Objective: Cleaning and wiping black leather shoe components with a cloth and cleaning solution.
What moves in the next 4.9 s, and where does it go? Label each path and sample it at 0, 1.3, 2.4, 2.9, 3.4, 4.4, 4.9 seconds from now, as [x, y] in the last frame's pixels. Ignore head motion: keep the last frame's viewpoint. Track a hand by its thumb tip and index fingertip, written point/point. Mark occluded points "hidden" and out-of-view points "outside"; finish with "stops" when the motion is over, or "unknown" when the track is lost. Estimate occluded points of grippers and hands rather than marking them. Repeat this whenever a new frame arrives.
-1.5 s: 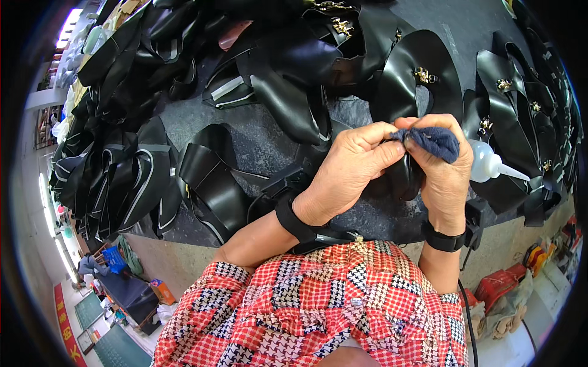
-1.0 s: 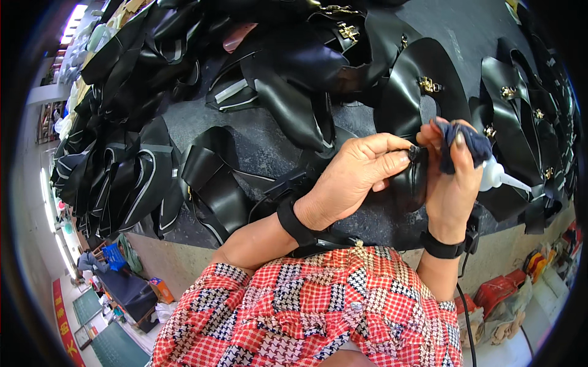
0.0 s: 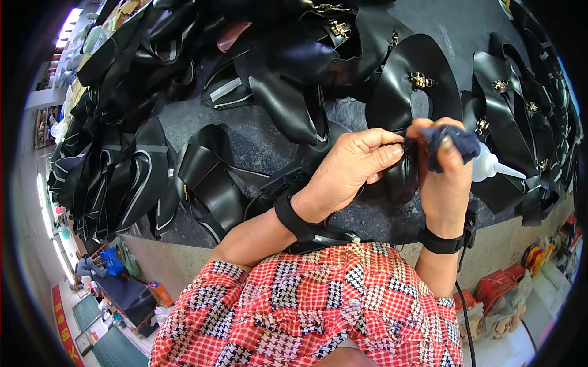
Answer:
dark blue cloth: [452, 145] [434, 128] [443, 147] [423, 158] [422, 143] [445, 154] [431, 161]
black leather shoe upper with gold buckle: [413, 100] [412, 101] [418, 109] [414, 110] [414, 108] [415, 109] [415, 113]
left hand: [399, 150]/[408, 147] [399, 155]/[405, 148] [395, 161]/[402, 150] [395, 164]/[402, 156] [406, 170]/[415, 164] [397, 159]/[406, 154] [403, 162]/[410, 154]
right hand: [434, 140]/[434, 126] [416, 128]/[416, 118] [438, 144]/[428, 131] [398, 162]/[408, 145] [402, 139]/[412, 132] [426, 157]/[435, 138] [407, 153]/[424, 146]

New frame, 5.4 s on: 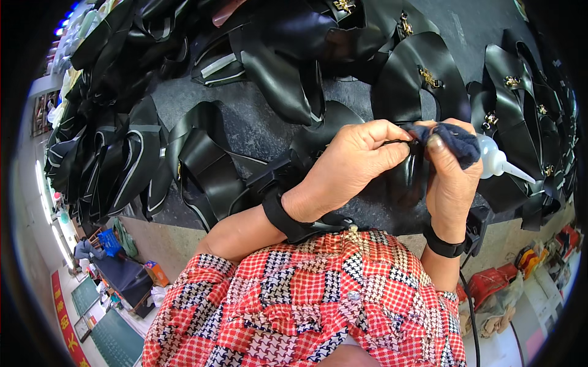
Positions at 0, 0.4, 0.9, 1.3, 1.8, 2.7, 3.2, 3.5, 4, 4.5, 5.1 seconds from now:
dark blue cloth: [452, 143] [437, 138] [432, 145] [442, 129] [436, 135] [451, 131] [430, 134] [445, 138] [453, 167] [458, 148] [433, 132]
black leather shoe upper with gold buckle: [420, 98] [418, 96] [419, 96] [417, 95] [419, 94] [417, 91] [424, 87] [428, 92] [419, 103] [416, 106] [414, 100]
left hand: [407, 148]/[414, 142] [403, 155]/[408, 147] [404, 148]/[410, 143] [403, 153]/[410, 144] [404, 151]/[409, 145] [412, 152]/[419, 142] [399, 147]/[401, 143] [402, 158]/[406, 151] [408, 159]/[413, 151] [402, 160]/[409, 153] [403, 164]/[411, 151]
right hand: [427, 138]/[438, 126] [412, 132]/[423, 128] [411, 144]/[418, 128] [421, 126]/[425, 118] [408, 132]/[419, 122] [435, 126]/[434, 121] [408, 129]/[418, 121] [430, 127]/[430, 124] [435, 157]/[439, 144] [441, 140]/[441, 131] [414, 129]/[420, 123]

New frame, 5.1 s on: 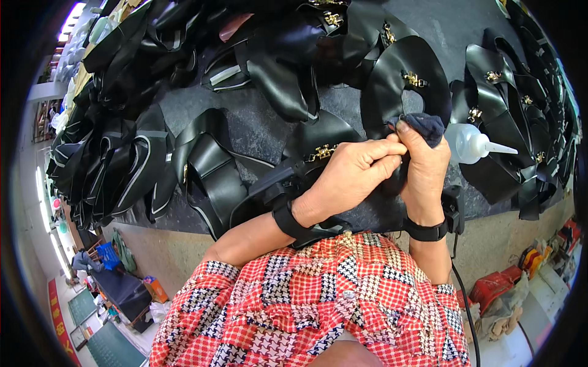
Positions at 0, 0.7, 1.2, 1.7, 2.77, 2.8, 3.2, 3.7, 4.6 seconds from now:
dark blue cloth: [424, 128] [454, 178] [449, 149] [390, 25] [406, 41] [408, 40] [413, 48] [403, 43] [430, 44]
black leather shoe upper with gold buckle: [404, 99] [404, 99] [443, 108] stops
black leather shoe upper with gold buckle: [317, 39] [317, 39] [329, 37] [326, 44] [331, 59] [331, 58] [329, 49] stops
left hand: [398, 157]/[405, 147] [389, 185]/[405, 155] [326, 63]/[328, 44] [357, 46]/[363, 37] [382, 74]/[391, 67] [387, 80]/[396, 73] [372, 59]/[380, 48] [386, 71]/[394, 63] [382, 66]/[391, 64]
right hand: [406, 126]/[411, 121] [434, 167]/[458, 157] [420, 145]/[431, 128] [356, 31]/[361, 5] [378, 35]/[384, 36] [381, 35]/[386, 37] [386, 45]/[390, 28] [379, 35]/[387, 33] [416, 33]/[410, 30]

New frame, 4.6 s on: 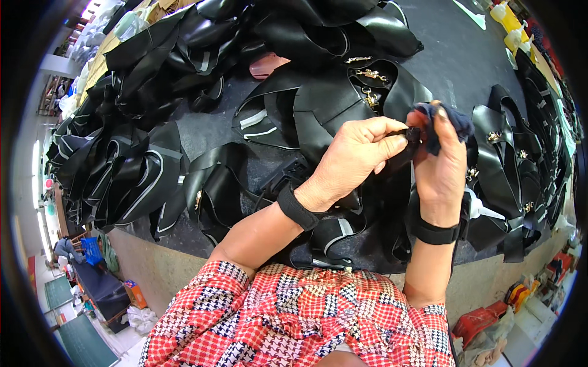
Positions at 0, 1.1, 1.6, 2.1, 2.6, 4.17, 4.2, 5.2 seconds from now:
dark blue cloth: [447, 125] [514, 295] [480, 216] [512, 190] [523, 205] [527, 270] [519, 268] [488, 160]
clear plastic squeeze bottle: [472, 204] [472, 204] [453, 207] [467, 196] [472, 208] [494, 258] [488, 258] [453, 249]
black leather shoe upper with gold buckle: [354, 110] [364, 123] [364, 123] [364, 123] [364, 123] [364, 123] [364, 123] [384, 110]
left hand: [403, 140]/[409, 136] [383, 165]/[406, 141] [447, 215]/[466, 195] [465, 213]/[469, 182] [461, 220]/[479, 190] [482, 265]/[504, 237] [478, 265]/[499, 238] [428, 155]/[427, 141]
right hand: [437, 114]/[432, 108] [508, 288]/[511, 277] [472, 212]/[491, 205] [506, 186]/[520, 179] [523, 199]/[524, 196] [532, 261]/[533, 254] [523, 261]/[524, 255] [492, 161]/[488, 136]

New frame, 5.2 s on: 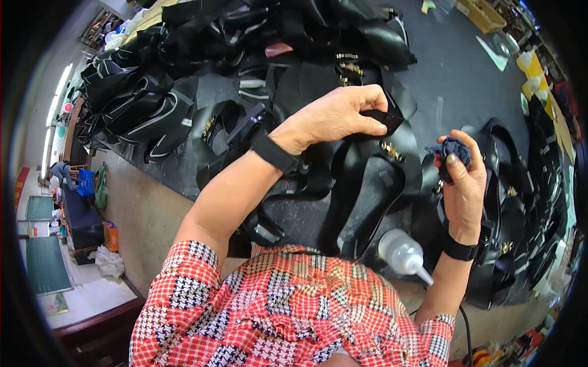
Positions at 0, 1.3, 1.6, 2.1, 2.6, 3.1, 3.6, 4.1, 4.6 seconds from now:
dark blue cloth: [451, 156] [434, 135] [424, 127] [466, 128] [438, 131] [428, 143] [452, 147] [431, 142] [425, 153]
black leather shoe upper with gold buckle: [354, 92] [370, 99] [369, 99] [376, 102] [374, 111] [375, 117] [375, 124] stops
left hand: [384, 134]/[385, 122] [412, 137]/[421, 132] [412, 139]/[421, 130] [417, 144]/[424, 138] [419, 160]/[429, 151] [410, 149]/[421, 141] [407, 156]/[417, 149] [413, 167]/[421, 156] [406, 158]/[416, 154]
right hand: [453, 155]/[456, 134] [434, 135]/[434, 120] [416, 124]/[420, 118] [463, 117]/[456, 114] [427, 128]/[433, 125] [416, 144]/[419, 133] [439, 141]/[440, 132] [421, 139]/[425, 136] [414, 152]/[418, 143]

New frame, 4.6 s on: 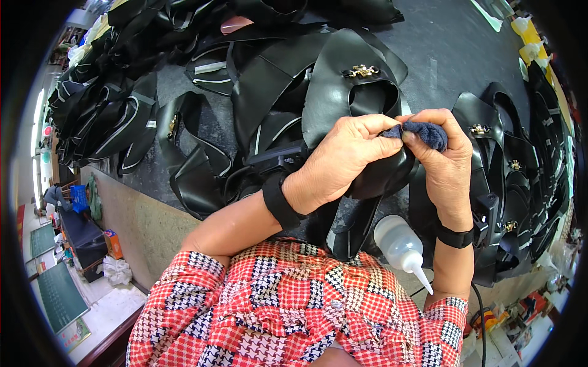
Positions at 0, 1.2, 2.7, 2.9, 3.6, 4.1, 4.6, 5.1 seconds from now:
dark blue cloth: [422, 134] [429, 140] [426, 143] [427, 134] [428, 141] [422, 148] [427, 129] [427, 141]
black leather shoe upper with gold buckle: [354, 106] [360, 114] [365, 115] stops
left hand: [399, 142]/[411, 134] [400, 152]/[411, 143] [400, 155]/[411, 144] [400, 157]/[409, 144] [404, 163]/[414, 155] [398, 153]/[409, 146] stops
right hand: [408, 134]/[413, 121] [409, 130]/[419, 131] [406, 137]/[415, 130] [409, 127]/[417, 126] [409, 134]/[418, 130] [406, 149]/[411, 138] [417, 123]/[419, 122] [408, 132]/[414, 130]

